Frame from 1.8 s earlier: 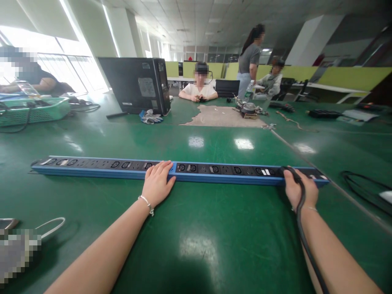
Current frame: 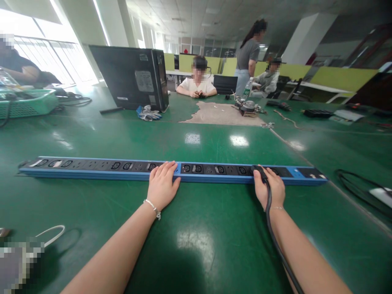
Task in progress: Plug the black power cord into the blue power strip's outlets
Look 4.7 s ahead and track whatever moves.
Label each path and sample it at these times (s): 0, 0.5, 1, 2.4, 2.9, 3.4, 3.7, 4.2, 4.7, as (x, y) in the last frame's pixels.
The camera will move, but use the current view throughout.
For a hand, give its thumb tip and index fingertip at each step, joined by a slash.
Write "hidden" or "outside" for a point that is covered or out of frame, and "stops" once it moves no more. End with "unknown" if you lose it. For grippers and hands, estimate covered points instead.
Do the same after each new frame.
black power cord with plug: (268, 214) (269, 214) (229, 214) (209, 215) (209, 217) (212, 214) (221, 210) (184, 214) (176, 219)
left hand: (178, 177)/(178, 165) (178, 177)/(179, 166) (178, 178)/(179, 165) (166, 178)/(170, 160) (166, 177)/(170, 161) (165, 177)/(165, 161) (165, 177)/(165, 161) (166, 176)/(165, 161) (169, 174)/(173, 160)
right hand: (256, 172)/(258, 167) (265, 170)/(264, 166) (216, 167)/(217, 161) (209, 170)/(211, 162) (208, 171)/(211, 163) (208, 171)/(210, 164) (211, 164)/(216, 158) (174, 165)/(179, 160) (174, 171)/(176, 162)

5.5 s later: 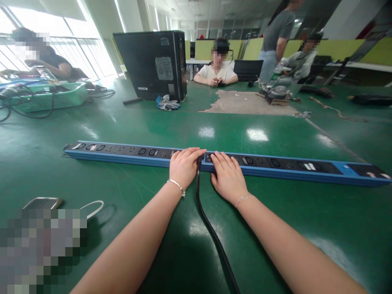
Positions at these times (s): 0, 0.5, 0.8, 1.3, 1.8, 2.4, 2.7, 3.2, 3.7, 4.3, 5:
black power cord with plug: (199, 206) (198, 203) (197, 201) (176, 198) (166, 206) (162, 209) (163, 209) (164, 210) (165, 209) (133, 212) (181, 210)
left hand: (196, 158)/(206, 152) (203, 159)/(205, 151) (201, 156)/(203, 149) (170, 144)/(168, 135) (162, 151)/(161, 144) (164, 156)/(165, 147) (165, 156)/(165, 147) (166, 153)/(164, 144) (166, 153)/(164, 145) (120, 142)/(115, 137) (197, 155)/(198, 146)

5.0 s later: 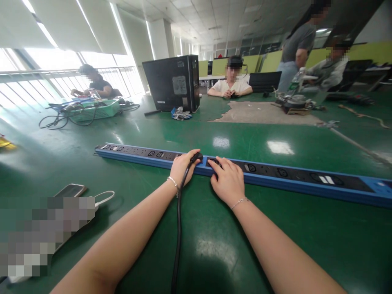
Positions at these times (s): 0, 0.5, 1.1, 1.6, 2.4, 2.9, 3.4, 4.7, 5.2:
black power cord with plug: (179, 211) (180, 211) (182, 213) (181, 209) (184, 202) (275, 224) (247, 218) (236, 217) (230, 219)
left hand: (198, 160)/(200, 151) (201, 162)/(203, 154) (204, 166)/(204, 155) (195, 167)/(196, 150) (199, 167)/(198, 155) (206, 168)/(199, 155) stops
right hand: (215, 173)/(209, 162) (215, 173)/(212, 160) (214, 173)/(212, 158) (198, 166)/(195, 153) (201, 158)/(200, 149) (248, 153)/(239, 155) (238, 159)/(235, 157) (235, 161)/(231, 159) (235, 164)/(232, 158)

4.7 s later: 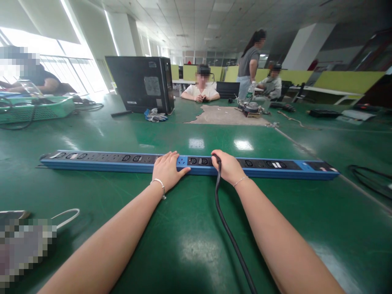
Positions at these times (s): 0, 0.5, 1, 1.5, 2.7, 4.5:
black power cord with plug: (219, 208) (213, 211) (213, 208) (213, 208) hidden (318, 223)

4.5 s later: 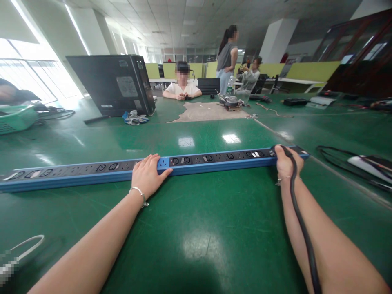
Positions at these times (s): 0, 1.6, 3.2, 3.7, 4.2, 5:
black power cord with plug: (295, 203) (307, 202) hidden (309, 202) (299, 204) (292, 205)
right hand: (276, 147)/(276, 147) (295, 145)/(291, 143) unknown

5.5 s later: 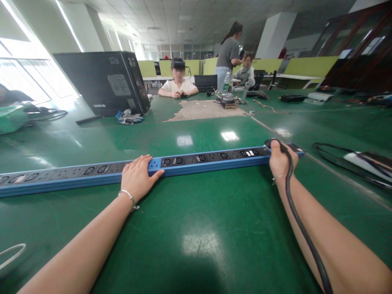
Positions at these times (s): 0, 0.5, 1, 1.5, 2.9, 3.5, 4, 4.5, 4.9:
black power cord with plug: (290, 199) (265, 200) (258, 201) (254, 207) (253, 204) (251, 200) (210, 202) (198, 206) (196, 208)
right hand: (274, 142)/(271, 142) (241, 147)/(239, 147) (236, 150)/(236, 149) (235, 154)/(239, 148) (236, 154)/(237, 149) (236, 151)/(237, 145) (193, 157)/(193, 151) (189, 157)/(191, 151) (189, 162)/(190, 153)

